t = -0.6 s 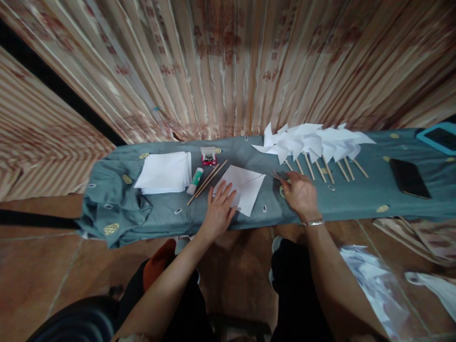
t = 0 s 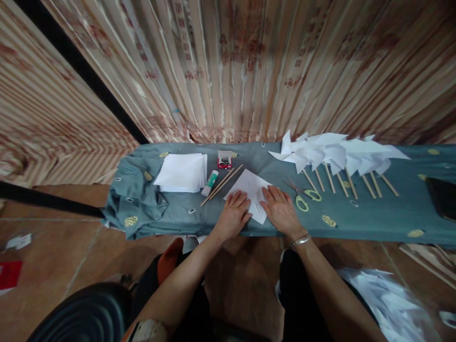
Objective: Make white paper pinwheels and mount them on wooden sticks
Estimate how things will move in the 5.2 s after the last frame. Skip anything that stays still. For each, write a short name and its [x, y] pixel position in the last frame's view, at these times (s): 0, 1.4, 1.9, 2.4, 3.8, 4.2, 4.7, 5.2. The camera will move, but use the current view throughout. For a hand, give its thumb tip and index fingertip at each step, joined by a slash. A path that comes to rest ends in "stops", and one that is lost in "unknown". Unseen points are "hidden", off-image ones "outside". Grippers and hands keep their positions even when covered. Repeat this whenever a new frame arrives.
green and white glue stick: [212, 181] [269, 201] [285, 187] [278, 185] [261, 187] stops
white glue stick cap: [206, 191] [260, 213] [253, 208] hidden hidden hidden hidden hidden
left hand: [251, 215]/[251, 203] [264, 207]/[267, 209] [261, 209]/[259, 207] [244, 206]/[251, 201] [256, 211]/[258, 202] stops
right hand: [263, 202]/[263, 189] [272, 195]/[264, 195] [289, 180]/[284, 183] [275, 185]/[275, 184] [255, 192]/[258, 190] stops

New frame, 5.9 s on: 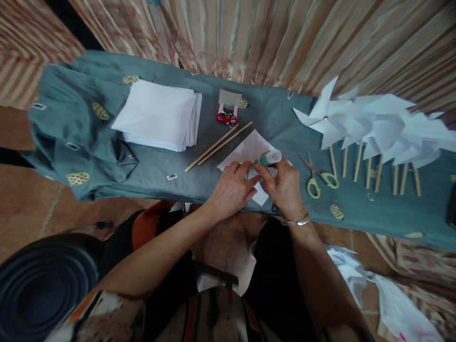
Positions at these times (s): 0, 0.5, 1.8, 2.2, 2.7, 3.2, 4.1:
white paper square folded into a pinwheel: [253, 160] [252, 160] [271, 165] stops
green and white glue stick: [269, 159] [270, 159] [292, 160] [279, 166] [272, 168] [264, 169] [236, 146]
white glue stick cap: hidden hidden [237, 165] [243, 170] [250, 172] [245, 172] hidden
left hand: [254, 190]/[260, 177] [254, 190]/[259, 177] [239, 177]/[249, 149] [244, 181]/[257, 152] [244, 182]/[258, 153] [250, 181]/[257, 155] [229, 153]/[233, 141]
right hand: [257, 164]/[261, 161] [258, 164]/[263, 163] [297, 156]/[291, 158] [281, 165]/[273, 163] [274, 168]/[268, 166] [262, 172]/[262, 166] [267, 166]/[264, 161]

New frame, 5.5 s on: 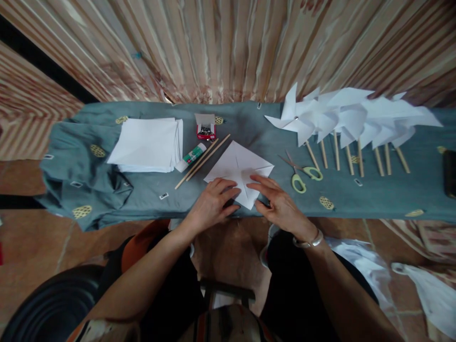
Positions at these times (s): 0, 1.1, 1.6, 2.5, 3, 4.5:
white paper square folded into a pinwheel: [239, 172] [236, 168] [235, 165] [237, 164] [237, 164] [236, 187]
left hand: [239, 207]/[241, 192] [234, 186]/[235, 190] [234, 185]/[234, 189] [234, 184]/[233, 189] [233, 184]/[233, 185] [237, 206]/[239, 198]
right hand: [259, 201]/[245, 187] [244, 183]/[243, 183] [245, 183]/[240, 182] [244, 186]/[234, 177] [244, 189]/[230, 173] [267, 193]/[269, 181]

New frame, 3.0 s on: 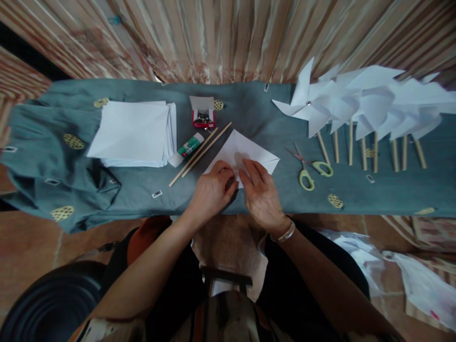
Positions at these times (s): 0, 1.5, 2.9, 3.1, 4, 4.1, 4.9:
white paper square folded into a pinwheel: [241, 161] [240, 179] [241, 176] stops
left hand: [235, 181]/[234, 181] [239, 206]/[241, 197] [238, 208]/[242, 203] [238, 208]/[246, 196] [238, 207]/[245, 201] stops
right hand: [246, 186]/[231, 168] [272, 192]/[274, 177] [252, 192]/[253, 194] [248, 191]/[248, 192] [248, 190]/[247, 191] [248, 191]/[246, 191] [247, 193]/[232, 181]

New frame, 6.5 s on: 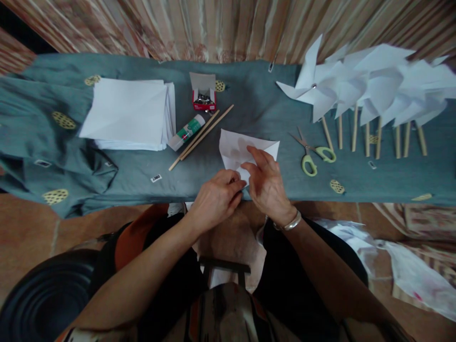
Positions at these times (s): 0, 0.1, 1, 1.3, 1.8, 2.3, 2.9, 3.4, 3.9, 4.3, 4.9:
white paper square folded into a pinwheel: [242, 157] [242, 156] [244, 161] [245, 160] [249, 166] [249, 165] [248, 165] [246, 166] [237, 163] stops
left hand: [240, 193]/[245, 187] [239, 192]/[245, 187] [236, 193]/[245, 187] [235, 192]/[246, 185] [223, 184]/[237, 178] [256, 205]/[255, 190] [246, 195]/[247, 193] [244, 198]/[245, 197] [240, 200]/[248, 191] stops
right hand: [251, 175]/[239, 169] [250, 175]/[239, 168] [267, 171]/[254, 151] [264, 151]/[262, 138] [274, 157]/[271, 149] [278, 175]/[274, 169] [272, 190]/[263, 179] [258, 180]/[255, 179] [247, 174]/[245, 175] [242, 170]/[241, 171] [241, 169]/[242, 171]

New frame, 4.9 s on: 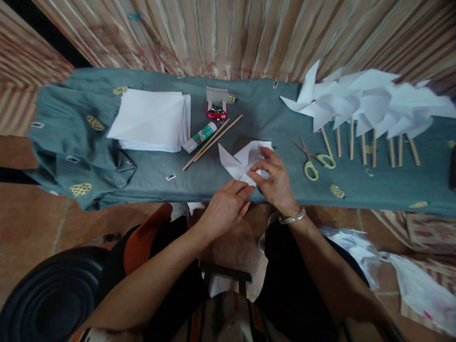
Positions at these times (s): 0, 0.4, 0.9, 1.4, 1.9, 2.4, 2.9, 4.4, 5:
white paper square folded into a pinwheel: [244, 164] [244, 164] [244, 164] [244, 164] [245, 164] [245, 163] [245, 164] [254, 172] [259, 167]
left hand: [247, 201]/[256, 193] [248, 202]/[255, 191] [247, 202]/[255, 190] [247, 202]/[255, 192] [246, 201]/[253, 194] [247, 197]/[252, 194] [247, 198]/[251, 196] [230, 182]/[239, 171] [234, 175]/[247, 157]
right hand: [249, 171]/[249, 173] [249, 171]/[251, 172] [249, 171]/[248, 172] [256, 182]/[241, 172] [254, 184]/[242, 174] [259, 184]/[247, 169] [254, 183]/[242, 167] [279, 162]/[275, 154] [284, 171]/[282, 165]

